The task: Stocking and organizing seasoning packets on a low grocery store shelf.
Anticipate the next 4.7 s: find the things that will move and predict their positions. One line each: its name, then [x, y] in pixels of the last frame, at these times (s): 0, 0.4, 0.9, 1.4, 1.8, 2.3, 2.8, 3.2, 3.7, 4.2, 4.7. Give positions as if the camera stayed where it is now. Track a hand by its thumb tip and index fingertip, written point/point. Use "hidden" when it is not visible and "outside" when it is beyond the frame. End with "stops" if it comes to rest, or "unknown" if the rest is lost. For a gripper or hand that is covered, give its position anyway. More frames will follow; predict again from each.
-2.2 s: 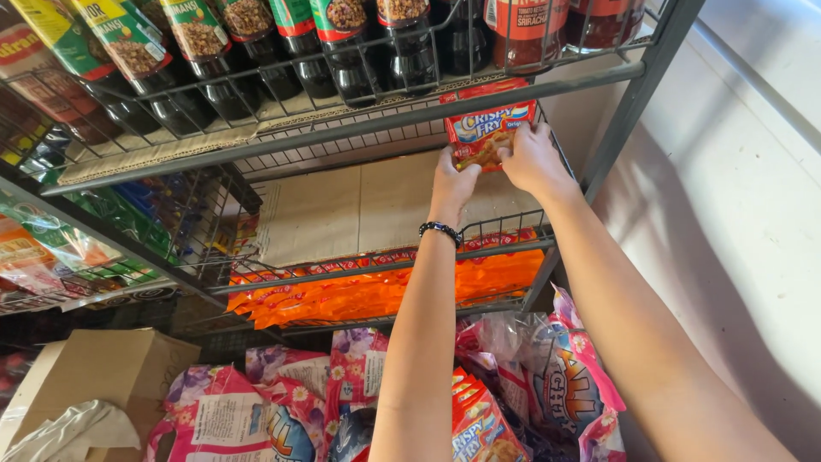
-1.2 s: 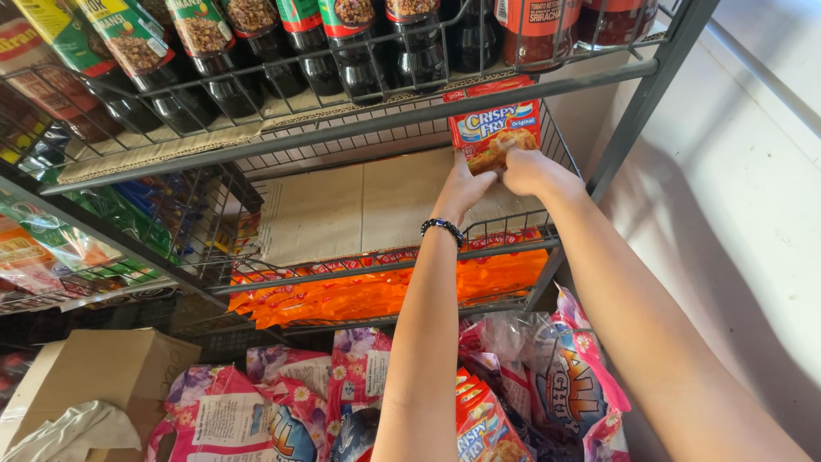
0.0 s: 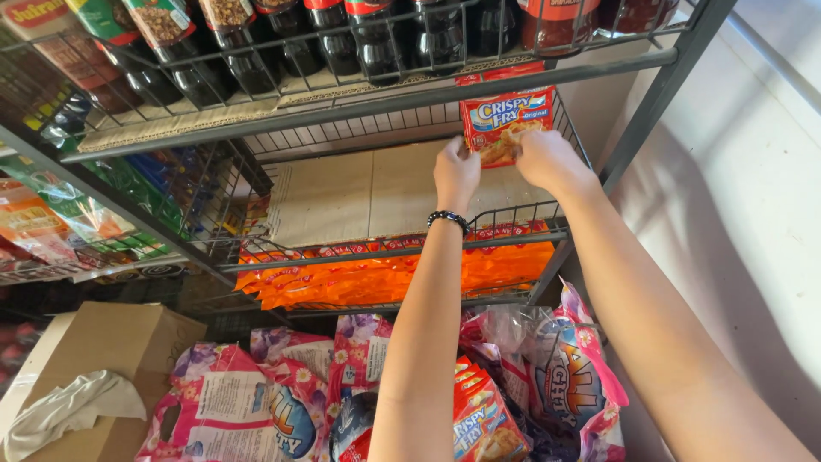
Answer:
red Crispy Fry seasoning packet: [508, 126] [495, 166] stops
red Crispy Fry seasoning packet: hidden outside outside outside outside outside outside [372, 454] [397, 388] [458, 285] [476, 161]
left hand: [473, 154]/[471, 150] [421, 221]/[419, 195] [387, 459]/[382, 437] outside outside outside outside outside [380, 435]/[379, 420] [412, 330]/[406, 327] [429, 187]/[426, 181]
right hand: [525, 156]/[527, 155] [514, 159]/[514, 149] [428, 428]/[424, 419] outside [404, 461]/[392, 442] [419, 461]/[404, 461] [397, 455]/[387, 434] [406, 448]/[396, 442] [437, 377]/[424, 344] [509, 294]/[496, 279] [527, 160]/[512, 142]

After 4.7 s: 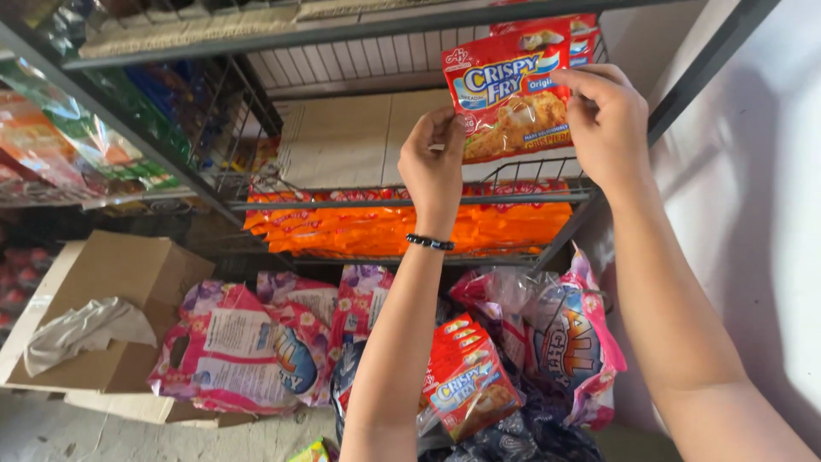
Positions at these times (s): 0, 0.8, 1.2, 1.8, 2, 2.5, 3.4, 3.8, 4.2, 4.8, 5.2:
red Crispy Fry seasoning packet: [512, 94] [536, 78] [542, 79] [547, 80] [549, 77] [545, 78] [542, 82] [546, 81] [540, 106] stops
left hand: [458, 117]/[455, 111] [495, 92]/[491, 86] [496, 95]/[497, 86] [512, 112]/[505, 88] [523, 115]/[507, 78] [518, 113]/[506, 86] [513, 107]/[506, 69] [499, 71]/[496, 40] [459, 177]/[458, 147] [394, 383]/[395, 367] [377, 414]/[375, 399]
right hand: [571, 94]/[557, 72] [560, 78]/[575, 57] [550, 90]/[577, 73] [550, 96]/[568, 86] [548, 97]/[569, 72] [551, 98]/[567, 79] [541, 114]/[562, 83] [546, 86]/[561, 90] [546, 78]/[547, 76] [439, 344]/[414, 316] [427, 320]/[431, 274]

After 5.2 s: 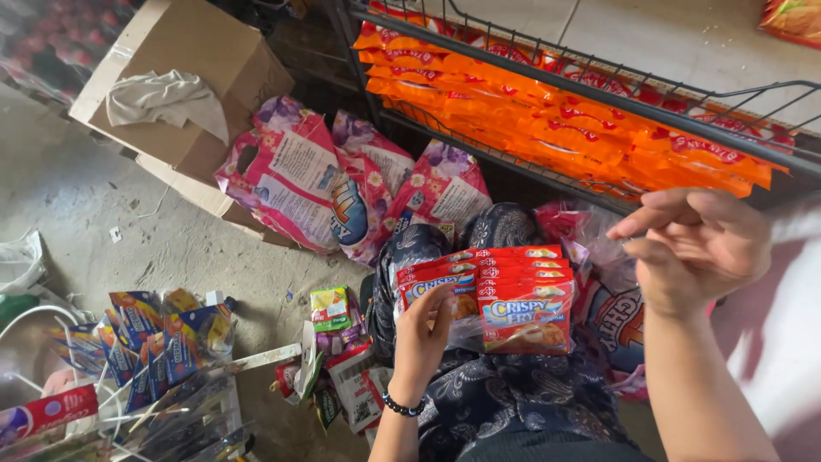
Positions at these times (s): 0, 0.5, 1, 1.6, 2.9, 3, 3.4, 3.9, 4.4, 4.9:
red Crispy Fry seasoning packet: [440, 290] [440, 295] [451, 310] [453, 291] [478, 235] [481, 236] [472, 240] [507, 256] [528, 209] [553, 186]
left hand: [451, 302]/[452, 286] [411, 301]/[395, 294] [425, 324]/[415, 308] [424, 314]/[421, 299] [482, 287]/[482, 265] [487, 287]/[488, 267] [451, 268]/[469, 257] [500, 282]/[486, 253] [485, 230]/[493, 215] [497, 201]/[520, 192]
right hand: [629, 258]/[680, 201] [471, 268]/[468, 256] [487, 294]/[471, 288] [473, 280]/[473, 269] [512, 263]/[505, 245] [519, 256]/[509, 242] [492, 307]/[462, 286] [535, 251]/[531, 236] [568, 241]/[563, 227] [607, 212]/[589, 207]

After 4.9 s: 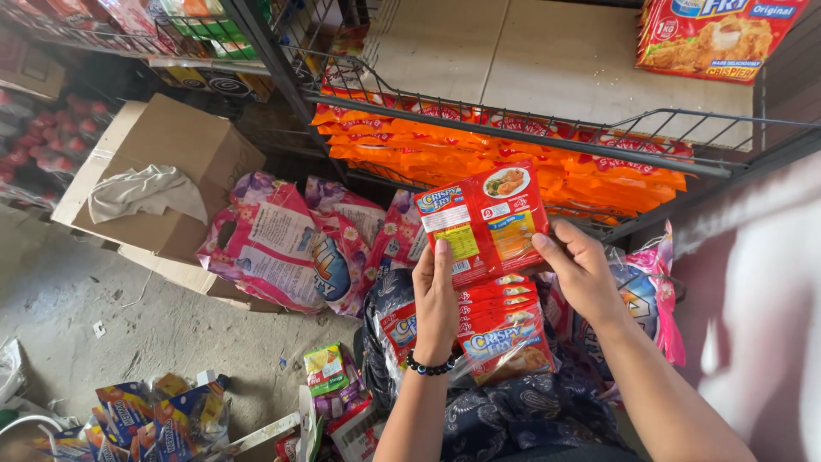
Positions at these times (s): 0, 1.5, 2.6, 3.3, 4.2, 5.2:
red Crispy Fry seasoning packet: [485, 225] [510, 211] [495, 230] [534, 216] [773, 7] [732, 6]
left hand: [441, 245]/[461, 234] [490, 274]/[478, 243] [517, 281]/[498, 235] [494, 232]/[494, 205] [677, 27]/[667, 20] [660, 32]/[649, 31]
right hand: [537, 239]/[524, 237] [564, 227]/[550, 217] [514, 293]/[504, 266] [583, 243]/[582, 205] outside [764, 16]/outside

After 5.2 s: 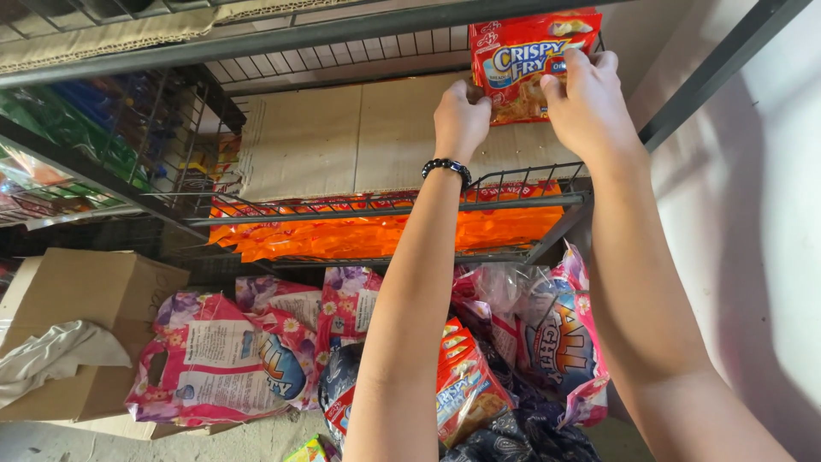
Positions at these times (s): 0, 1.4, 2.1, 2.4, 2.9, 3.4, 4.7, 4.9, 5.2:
red Crispy Fry seasoning packet: [532, 68] [519, 79] [377, 209] stops
red Crispy Fry seasoning packet: hidden hidden [349, 437] [357, 441] [363, 431] [340, 405] [384, 398] [383, 393] [384, 383]
left hand: [488, 98]/[481, 97] [488, 93]/[472, 68] [372, 432]/[373, 419] outside outside/[347, 461] [348, 439]/[335, 421] [395, 418]/[395, 405] [390, 412]/[391, 399] [389, 403]/[396, 397]
right hand: [547, 79]/[569, 53] [547, 78]/[549, 35] [409, 418]/[398, 409] [373, 403]/[361, 386] [386, 404]/[383, 393] [385, 397]/[375, 382] [411, 407]/[397, 390] [412, 400]/[401, 387] [411, 385]/[401, 374]

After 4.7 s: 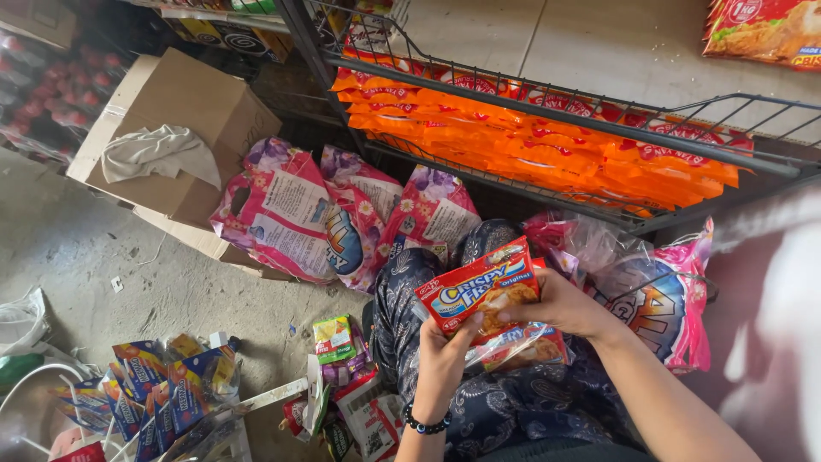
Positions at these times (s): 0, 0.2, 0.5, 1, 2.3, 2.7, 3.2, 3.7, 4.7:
red Crispy Fry seasoning packet: [480, 295] [479, 290] [484, 281] [486, 281] [503, 292] [515, 285] [560, 267] [731, 181] outside
left hand: [478, 316]/[480, 306] [478, 310]/[482, 299] [480, 301]/[487, 299] [482, 301]/[488, 295] [489, 296]/[493, 288] [499, 286]/[504, 281] [514, 253]/[536, 249] [628, 196]/[622, 155] [758, 8]/outside
right hand: [502, 314]/[488, 293] [499, 308]/[488, 292] [504, 294]/[493, 281] [506, 293]/[496, 279] [520, 289]/[511, 278] [530, 279]/[521, 272] [600, 242]/[576, 248] [790, 200]/[789, 187] outside

